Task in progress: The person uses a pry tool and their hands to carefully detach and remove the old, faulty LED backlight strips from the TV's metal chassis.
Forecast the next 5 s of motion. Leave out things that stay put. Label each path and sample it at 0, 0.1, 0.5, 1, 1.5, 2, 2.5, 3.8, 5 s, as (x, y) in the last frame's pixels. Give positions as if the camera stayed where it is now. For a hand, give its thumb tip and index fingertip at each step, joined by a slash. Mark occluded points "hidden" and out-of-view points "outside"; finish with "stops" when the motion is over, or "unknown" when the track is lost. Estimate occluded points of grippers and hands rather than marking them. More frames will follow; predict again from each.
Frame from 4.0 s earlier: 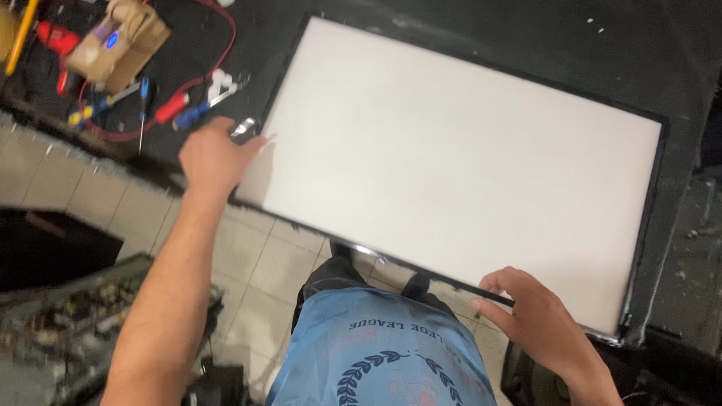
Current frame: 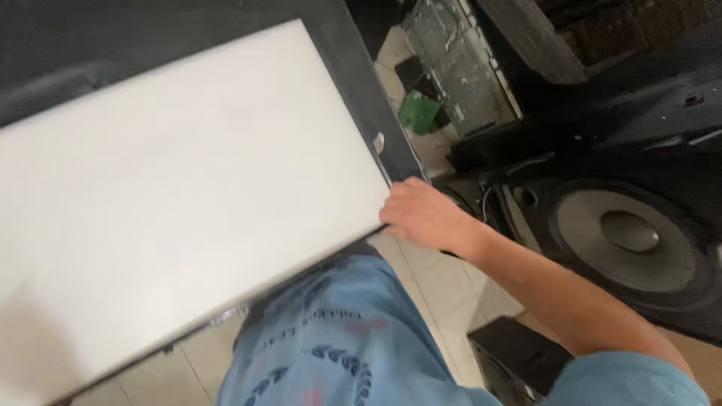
thin metal pry tool: hidden hidden (370, 217) (389, 216) (394, 212) (396, 206) stops
right hand: (388, 230)/(395, 223) (387, 233)/(393, 223) (393, 229)/(390, 210) (398, 202)/(407, 215) (403, 199)/(393, 191) (402, 177)/(409, 179) (412, 194)/(408, 175) (458, 115)/(458, 119) (467, 109)/(464, 100)

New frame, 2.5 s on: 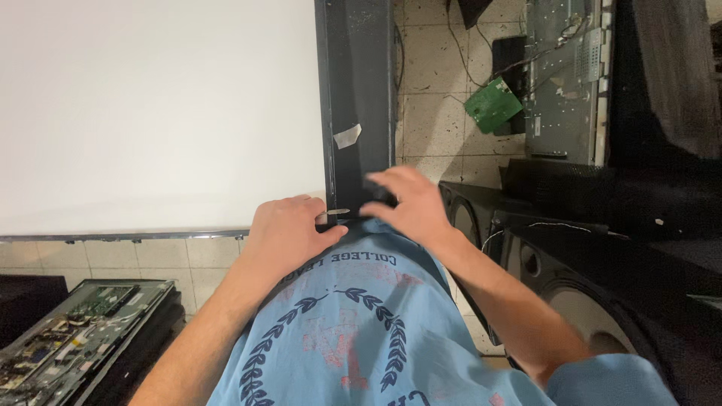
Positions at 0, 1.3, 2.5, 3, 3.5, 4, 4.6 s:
thin metal pry tool: (333, 212) (334, 212) (337, 215) (335, 215) (334, 215) (321, 220) (348, 217)
left hand: (341, 227)/(315, 228) (340, 228)/(317, 228) (337, 227)/(314, 232) (338, 227)/(316, 230) (337, 228)/(317, 227) (328, 235)/(313, 223) (325, 233)/(315, 215)
right hand: (365, 205)/(371, 182) (466, 139)/(464, 144) (484, 136)/(484, 123) (483, 137)/(477, 148) (432, 171)/(460, 127) (337, 212)/(328, 199) (374, 217)/(359, 208)

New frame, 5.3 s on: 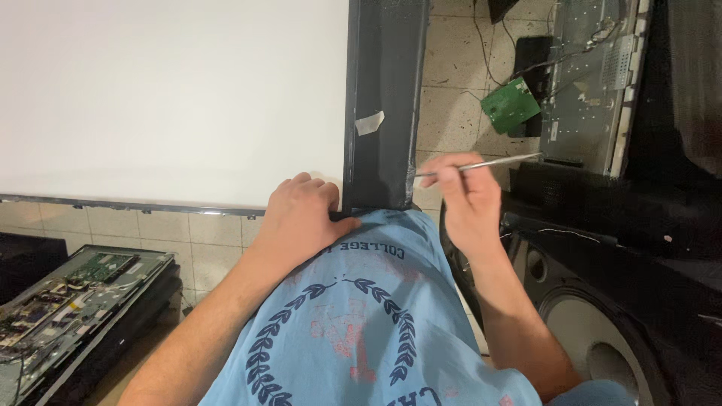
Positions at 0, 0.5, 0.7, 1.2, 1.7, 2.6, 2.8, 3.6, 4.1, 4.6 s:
thin metal pry tool: (476, 165) (409, 181) (399, 180) (389, 181) (374, 185) (363, 173) (365, 171) (367, 182) (350, 183) (394, 187)
right hand: (437, 169)/(428, 172) (385, 185)/(386, 179) (375, 184)/(376, 179) (368, 182)/(366, 180) (360, 183)/(355, 184) (347, 181)/(364, 194) (349, 180)/(359, 189) (354, 183)/(357, 191) (350, 187)/(351, 194) (374, 187)/(374, 184)

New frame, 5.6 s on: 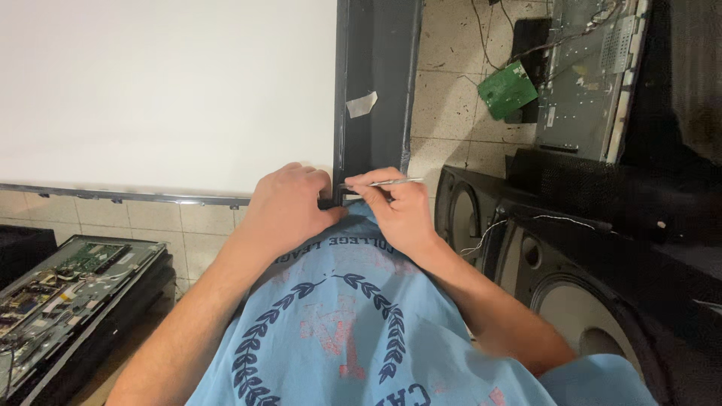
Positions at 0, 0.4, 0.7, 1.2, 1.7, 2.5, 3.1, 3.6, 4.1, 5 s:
black plastic TV frame: (341, 62) (341, 62) (341, 62) (341, 62) (342, 34) (347, 61) (330, 66) (228, 30) outside hidden
thin metal pry tool: (381, 183) (398, 178) (392, 185) (417, 165) (434, 161) (476, 167) (392, 100) (407, 89) outside outside
left hand: (346, 210)/(322, 200) (347, 212)/(321, 199) (345, 212)/(321, 204) (364, 174)/(335, 176) outside/(335, 13) outside outside outside outside outside
right hand: (356, 182)/(354, 179) (370, 175)/(370, 172) (367, 179)/(361, 177) (388, 160)/(383, 160) (413, 157)/(402, 158) (460, 160)/(448, 165) (342, 110)/(365, 100) (401, 97)/(404, 126) outside unknown

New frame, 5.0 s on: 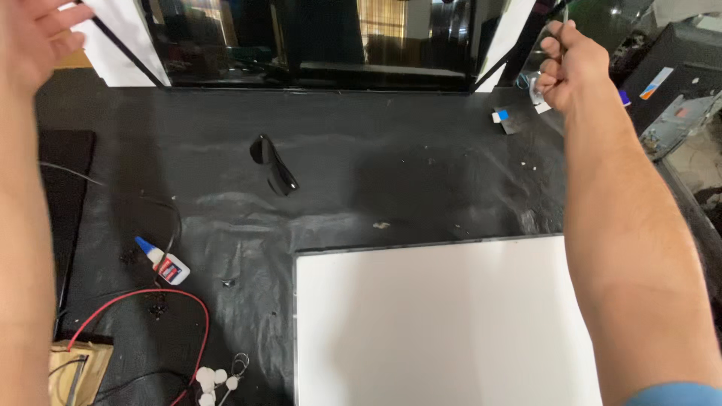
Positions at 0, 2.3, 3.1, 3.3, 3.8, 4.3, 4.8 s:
thin metal pry tool: (563, 28) (159, 345) stops
feather duster with yellow handle: hidden outside outside (464, 344) outside outside outside
right hand: (570, 21)/(550, 25) outside outside unknown

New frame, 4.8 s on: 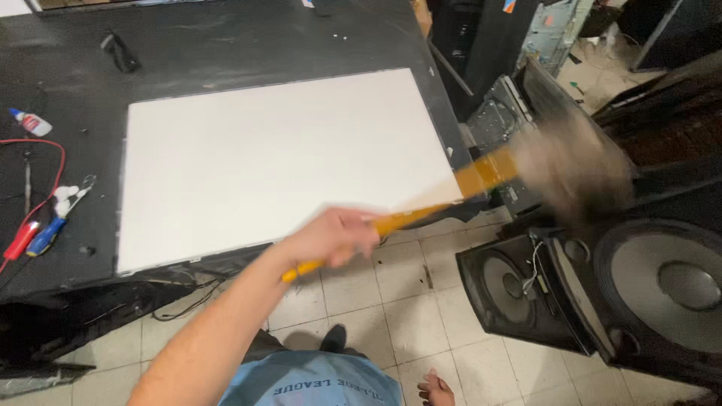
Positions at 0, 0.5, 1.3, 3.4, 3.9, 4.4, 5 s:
feather duster with yellow handle: (463, 186) (466, 284) (435, 321) (224, 272) (166, 171) (360, 187) (463, 228)
left hand: (377, 236)/(391, 222) (350, 310)/(376, 303) (317, 350)/(349, 338) (190, 371)/(201, 363) (178, 232)/(172, 221) (313, 255)/(318, 245) (377, 271)/(396, 243)
right hand: (431, 366)/(421, 378) (422, 377)/(409, 388) (418, 354)/(408, 363) unknown

